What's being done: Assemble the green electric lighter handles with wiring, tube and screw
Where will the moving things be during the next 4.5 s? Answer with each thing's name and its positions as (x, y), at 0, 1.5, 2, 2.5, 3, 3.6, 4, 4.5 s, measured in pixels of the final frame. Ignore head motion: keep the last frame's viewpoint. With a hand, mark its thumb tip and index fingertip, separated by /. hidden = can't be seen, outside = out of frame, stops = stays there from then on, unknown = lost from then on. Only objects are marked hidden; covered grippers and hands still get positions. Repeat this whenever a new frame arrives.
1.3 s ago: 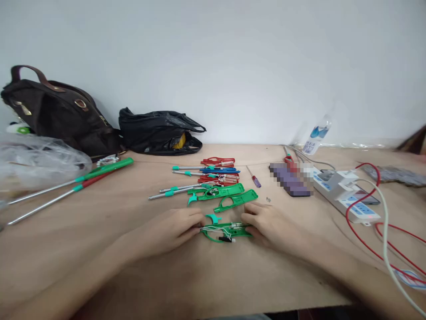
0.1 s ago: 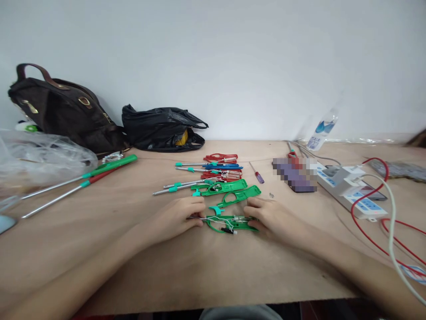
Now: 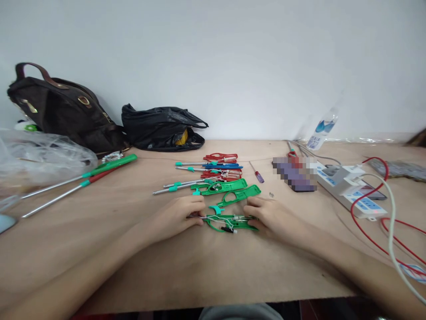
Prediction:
left hand: (206, 218)/(197, 223) (218, 210)/(206, 218) (214, 213)/(216, 217) stops
right hand: (251, 219)/(242, 219) (234, 217)/(232, 221) (235, 218)/(227, 220) (231, 216)/(228, 220) (230, 215)/(229, 220) (231, 215)/(228, 219) (227, 217)/(227, 224) (227, 221)/(221, 222)

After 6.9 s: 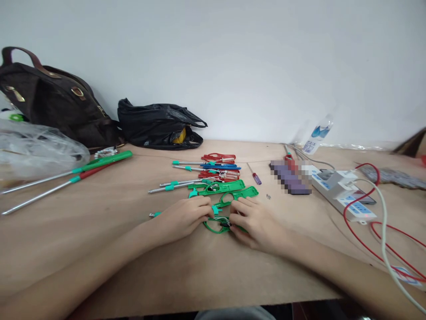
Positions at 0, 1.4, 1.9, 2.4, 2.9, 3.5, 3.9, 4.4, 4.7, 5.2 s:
left hand: (207, 215)/(210, 222) (208, 214)/(211, 221) (207, 214)/(213, 220) (208, 217)/(218, 220) (209, 219)/(217, 222) (211, 219)/(215, 222) (213, 218)/(215, 220) (206, 205)/(213, 208) (208, 205)/(215, 207) (212, 207)/(215, 212)

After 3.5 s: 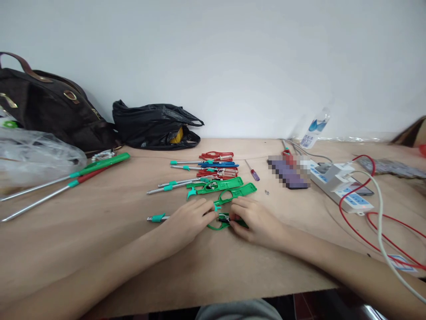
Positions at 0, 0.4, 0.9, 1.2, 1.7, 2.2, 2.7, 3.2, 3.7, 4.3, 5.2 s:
teal plastic trigger: (217, 207) (217, 207) (213, 208) (214, 208) (214, 211) (215, 217) stops
left hand: (210, 217)/(214, 221) (212, 217)/(214, 219) (204, 204)/(211, 206) (207, 204)/(214, 205) (210, 206)/(214, 210) (213, 213)/(214, 217) (217, 217)/(216, 219) (217, 214)/(217, 218) (218, 215)/(217, 217) stops

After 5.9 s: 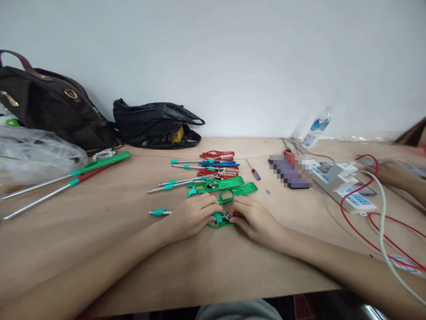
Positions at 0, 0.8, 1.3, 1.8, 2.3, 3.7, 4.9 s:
left hand: (217, 215)/(221, 216) (216, 213)/(221, 217) (207, 210)/(221, 217) (212, 209)/(217, 216) (210, 212)/(217, 220) (208, 208)/(214, 214) (203, 211)/(199, 219)
right hand: (234, 216)/(233, 222) (232, 216)/(234, 223) (232, 217)/(234, 222) (232, 217)/(234, 223) (233, 219)/(237, 225) (232, 223)/(225, 221) (233, 219)/(225, 217)

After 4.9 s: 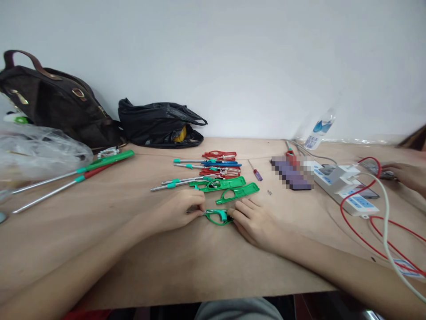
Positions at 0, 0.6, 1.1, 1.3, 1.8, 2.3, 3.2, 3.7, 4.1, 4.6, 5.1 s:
green handle cover shell: (240, 191) (238, 192) (253, 176) (247, 181) (232, 205) (231, 207) (228, 212) stops
left hand: (205, 209)/(201, 217) (203, 210)/(197, 219) (202, 210)/(197, 218) (202, 210)/(197, 218) (202, 210)/(200, 217) (200, 214)/(205, 204) (199, 214)/(208, 214) (199, 214)/(205, 215) (200, 214)/(204, 216) (200, 215)/(205, 217) (204, 213)/(204, 218)
right hand: (235, 217)/(227, 216) (247, 193)/(243, 191) (261, 174)/(255, 180) (248, 191)/(247, 182) (236, 210)/(235, 204) (236, 213)/(233, 206) (233, 219)/(229, 211) stops

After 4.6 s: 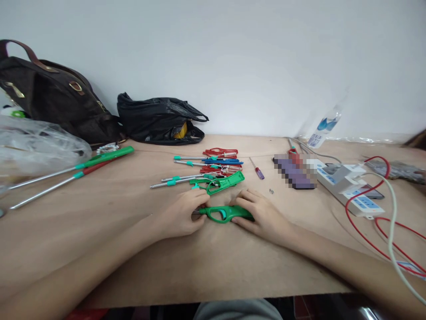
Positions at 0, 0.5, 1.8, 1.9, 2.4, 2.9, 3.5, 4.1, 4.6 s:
green lighter body with wiring and metal tube: (226, 215) (227, 215) (228, 216) (228, 214) (227, 208) (226, 203) (223, 206) (219, 205) (220, 210)
green handle cover shell: (228, 212) (229, 212) (230, 213) (230, 211) (229, 205) (228, 201) (225, 204) (221, 204) (221, 208)
left hand: (200, 214)/(205, 216) (204, 211)/(204, 217) (207, 211)/(211, 214) (208, 211)/(209, 215) (207, 203)/(210, 206) (210, 204)/(214, 199) (213, 206)/(206, 208) (215, 207)/(207, 208) (220, 209)/(210, 212)
right hand: (233, 219)/(229, 210) (233, 219)/(229, 209) (235, 223)/(231, 209) (236, 220)/(233, 210) (239, 210)/(238, 210) (239, 209)/(241, 206) (230, 213)/(233, 210) (221, 210)/(231, 210) (216, 218)/(223, 212)

